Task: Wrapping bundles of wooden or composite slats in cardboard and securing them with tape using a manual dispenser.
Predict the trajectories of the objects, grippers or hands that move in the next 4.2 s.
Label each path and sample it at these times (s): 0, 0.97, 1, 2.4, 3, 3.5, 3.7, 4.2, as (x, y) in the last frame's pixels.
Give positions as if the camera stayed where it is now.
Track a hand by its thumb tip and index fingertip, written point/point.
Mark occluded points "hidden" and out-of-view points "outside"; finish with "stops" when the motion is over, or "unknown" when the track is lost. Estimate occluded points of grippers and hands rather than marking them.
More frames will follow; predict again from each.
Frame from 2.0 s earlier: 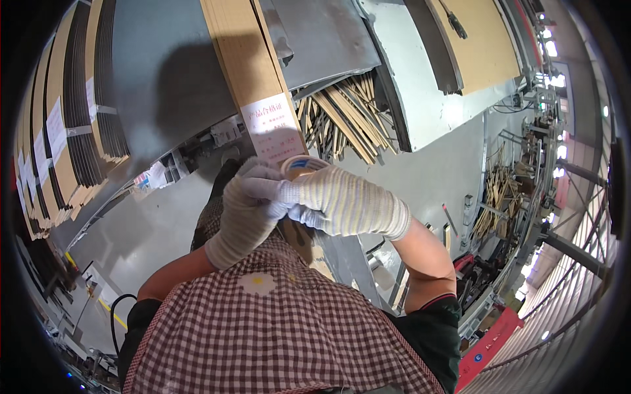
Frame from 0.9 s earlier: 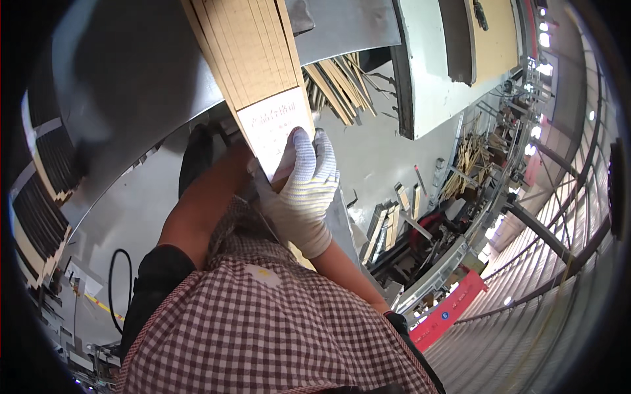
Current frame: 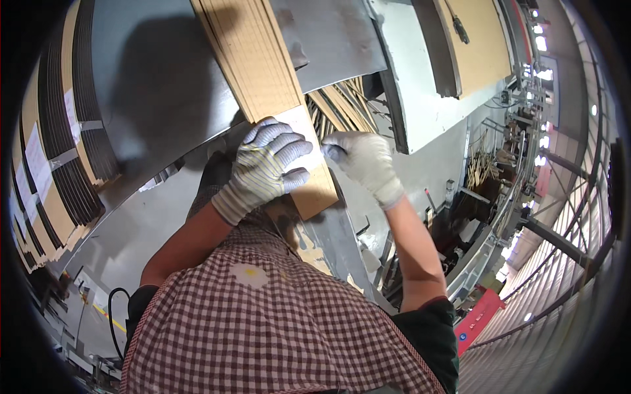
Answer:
bundle of tan slats with a white label: (251, 59) (263, 125) (266, 127) (252, 122) (260, 115) (258, 124) stops
roll of tape with a blue and white core: hidden (329, 154) (332, 160) (294, 125) (336, 60) (295, 150) (281, 187) (317, 135)
left hand: (303, 174)/(306, 148) (234, 128)/(252, 117) (233, 127)/(251, 115) (242, 124)/(244, 108) (274, 135)/(247, 109) (277, 189)/(243, 147) (248, 189)/(245, 195) (256, 151)/(248, 137)
right hand: (329, 151)/(327, 141) (290, 183)/(313, 153) (285, 190)/(315, 153) (284, 123)/(269, 125) (322, 76)/(325, 55) (305, 187)/(272, 155) (283, 200)/(263, 174) (258, 179)/(289, 136)

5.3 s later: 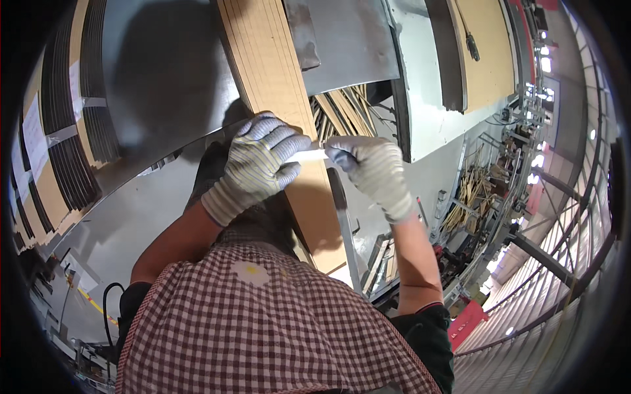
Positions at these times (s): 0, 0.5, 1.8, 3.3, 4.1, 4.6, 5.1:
bundle of tan slats with a white label: (282, 113) (287, 146) (288, 172) (300, 215) (373, 331) (216, 309) (235, 332)
roll of tape with a blue and white core: (341, 153) (335, 186) (330, 118) (338, 133) (283, 260) (263, 308) (257, 308)
left hand: (294, 165)/(303, 141) (278, 202)/(270, 182) (275, 128)/(278, 121) (288, 157)/(317, 124) (328, 339)/(356, 315) (260, 318)/(264, 295) (235, 353)/(226, 345)
right hand: (331, 156)/(326, 148) (338, 184)/(327, 175) (264, 153)/(297, 112) (333, 138)/(348, 113) (368, 354)/(376, 338) (236, 332)/(246, 311) (235, 327)/(238, 305)

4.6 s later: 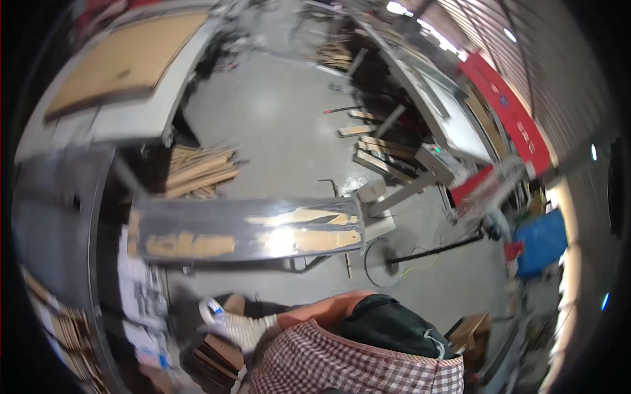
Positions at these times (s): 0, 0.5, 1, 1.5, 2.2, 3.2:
bundle of tan slats with a white label: (217, 357) (234, 358) (210, 337) (216, 212) (45, 254) hidden
roll of tape with a blue and white core: (212, 312) (237, 322) (184, 306) hidden hidden (43, 248)
left hand: (228, 325)/(199, 302) (250, 380)/(207, 371) (229, 363)/(191, 349) (216, 264)/(218, 249) unknown
right hand: (228, 357)/(201, 327) (251, 358)/(232, 338) (213, 349)/(190, 322) (323, 155)/(352, 127) (78, 298)/(67, 274) (44, 263)/(39, 257)

